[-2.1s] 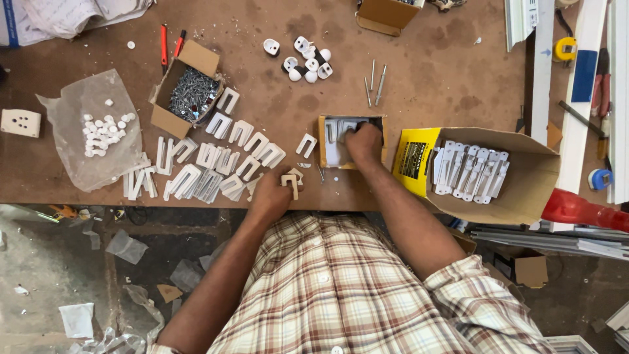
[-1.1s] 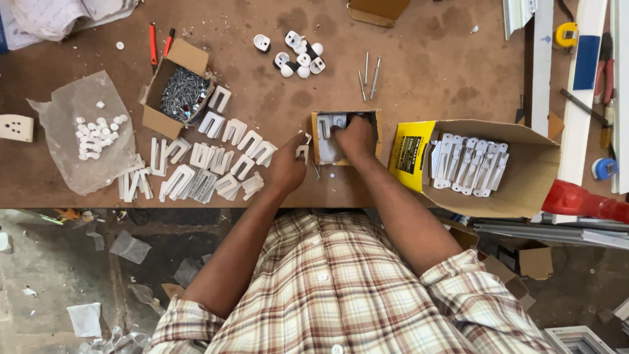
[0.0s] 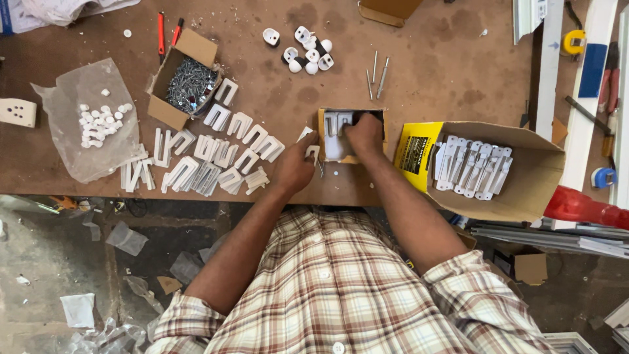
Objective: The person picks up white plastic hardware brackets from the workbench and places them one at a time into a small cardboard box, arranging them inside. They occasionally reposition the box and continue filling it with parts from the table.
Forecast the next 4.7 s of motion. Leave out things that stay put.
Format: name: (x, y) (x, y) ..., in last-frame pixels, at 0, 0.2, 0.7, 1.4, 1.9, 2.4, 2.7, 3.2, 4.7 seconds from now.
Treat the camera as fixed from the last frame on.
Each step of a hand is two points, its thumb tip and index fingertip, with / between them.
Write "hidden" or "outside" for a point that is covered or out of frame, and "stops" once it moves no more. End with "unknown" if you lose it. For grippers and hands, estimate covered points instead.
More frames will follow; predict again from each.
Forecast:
beige U-shaped plastic bracket: (313, 152) (313, 153) (314, 153) (297, 154) (293, 156) (298, 155) (298, 153) (295, 154) (302, 152)
left hand: (311, 156)/(315, 132) (312, 156)/(316, 131) (313, 155)/(316, 131) (296, 160)/(300, 135) (292, 161)/(295, 138) (295, 161)/(299, 137) (295, 159)/(300, 136) (292, 161)/(295, 137) (296, 157)/(302, 133)

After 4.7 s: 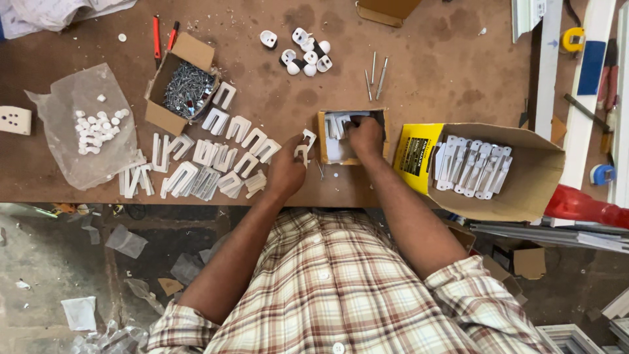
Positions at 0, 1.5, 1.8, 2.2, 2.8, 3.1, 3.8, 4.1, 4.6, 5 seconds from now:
beige U-shaped plastic bracket: (302, 152) (323, 145) (346, 128) (346, 121) (344, 121) (351, 130) stops
left hand: (296, 158)/(301, 133) (321, 151)/(317, 141) (318, 153)/(311, 142) (305, 159)/(299, 150) (293, 177)/(287, 167) (261, 161)/(254, 146) (258, 181)/(250, 165) (246, 198)/(235, 184) (228, 235)/(246, 226) (233, 238)/(246, 229)
right hand: (347, 121)/(350, 117) (327, 155)/(327, 146) (354, 132)/(353, 126) (354, 121)/(355, 116) (351, 121)/(354, 118) (358, 141)/(360, 131) (360, 173)/(361, 156) (289, 165)/(292, 150) (248, 101)/(240, 74) (239, 100)/(231, 77)

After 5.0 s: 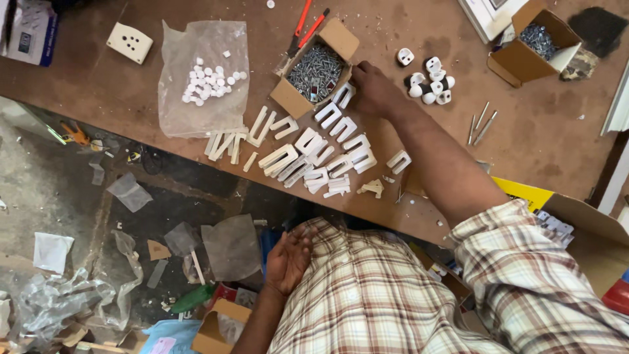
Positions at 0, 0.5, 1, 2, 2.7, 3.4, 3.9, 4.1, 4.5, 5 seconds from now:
white U-shaped plastic bracket: (343, 95) (342, 96) (345, 100) (409, 224) (461, 200) (431, 186) (427, 188) (424, 188) (420, 189) (417, 192)
left hand: (283, 232)/(302, 227) (284, 235)/(301, 229) (281, 239)/(297, 232) (388, 227)/(388, 210) (436, 209)/(431, 190) (424, 198)/(416, 182) (424, 198)/(416, 189) (422, 197)/(414, 190) stops
right hand: (346, 101)/(347, 77) (347, 110)/(342, 82) (352, 109)/(344, 91) (394, 234)/(402, 211) (452, 210)/(444, 202) (421, 185)/(422, 181) (418, 184)/(416, 181) (414, 183)/(412, 181) (410, 182)/(407, 179) (405, 183)/(405, 183)

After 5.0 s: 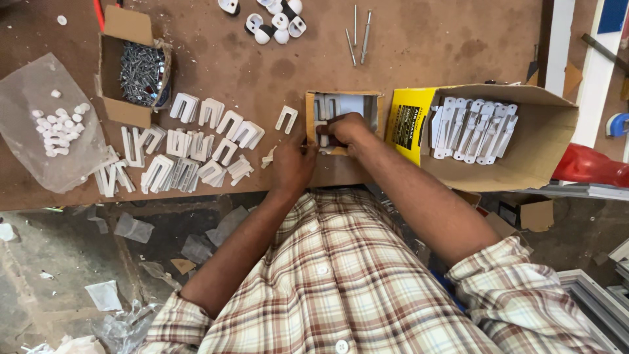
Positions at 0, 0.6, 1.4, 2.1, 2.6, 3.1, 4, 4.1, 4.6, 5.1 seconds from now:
small open cardboard box: (344, 122) (343, 124) (344, 123) (345, 122) (346, 121) (343, 123) (346, 121) (347, 121) (330, 127) (330, 127)
left hand: (316, 145)/(309, 141) (316, 147)/(306, 141) (316, 147)/(307, 141) (313, 146)/(309, 141) (307, 143)/(311, 143) (307, 145)/(307, 133) (310, 132)/(308, 124) (311, 133)/(310, 124) (288, 180)/(280, 162) (231, 227)/(224, 215)
right hand: (318, 129)/(321, 127) (317, 133)/(328, 137) (327, 131)/(326, 125) (331, 137)/(336, 134) (341, 166)/(333, 159) (357, 145)/(359, 136) (372, 139)/(387, 111) (371, 134)/(385, 108) (383, 152)/(408, 130) (287, 164)/(285, 150)

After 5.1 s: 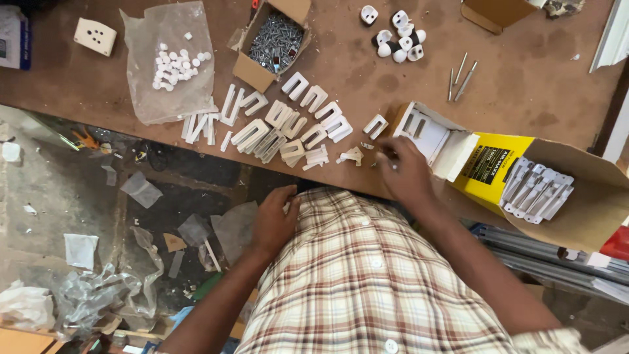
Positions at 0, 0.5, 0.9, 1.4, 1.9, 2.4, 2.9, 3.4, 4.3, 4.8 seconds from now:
stack of white U-shaped brackets: (328, 113) (330, 112) (334, 110) (332, 109) (335, 109) (335, 108) (339, 107) (354, 89) (373, 145) (398, 176)
left hand: (297, 200)/(293, 187) (287, 209)/(284, 197) (282, 209)/(280, 199) (282, 206)/(278, 195) (281, 217)/(274, 202) (285, 218)/(276, 200) (286, 220)/(275, 202) (282, 215)/(273, 198) (355, 113)/(386, 130) (385, 164)/(406, 168)
right hand: (379, 156)/(381, 144) (339, 104)/(344, 97) (339, 108)/(349, 105) (351, 99)/(339, 90) (351, 100)/(333, 97) (352, 106)/(338, 97) (351, 109)/(335, 97) (367, 90)/(353, 79) (395, 148)/(367, 126) (414, 166)/(393, 144)

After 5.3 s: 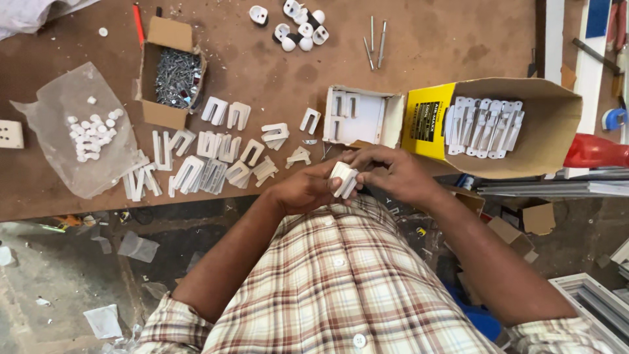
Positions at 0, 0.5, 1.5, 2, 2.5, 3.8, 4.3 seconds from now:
stack of white U-shaped brackets: (344, 180) (359, 160) (359, 128) stops
left hand: (339, 179)/(358, 155) (351, 158)/(362, 140) (332, 132)/(329, 123) (334, 131)/(329, 125) (332, 127)/(330, 131) (333, 130)/(327, 128) (328, 133)/(319, 132)
right hand: (359, 178)/(353, 167) (375, 164)/(371, 149) (364, 127)/(370, 120) (362, 127)/(367, 117) (362, 127)/(367, 117) (364, 123)/(370, 112) (362, 106)/(370, 102)

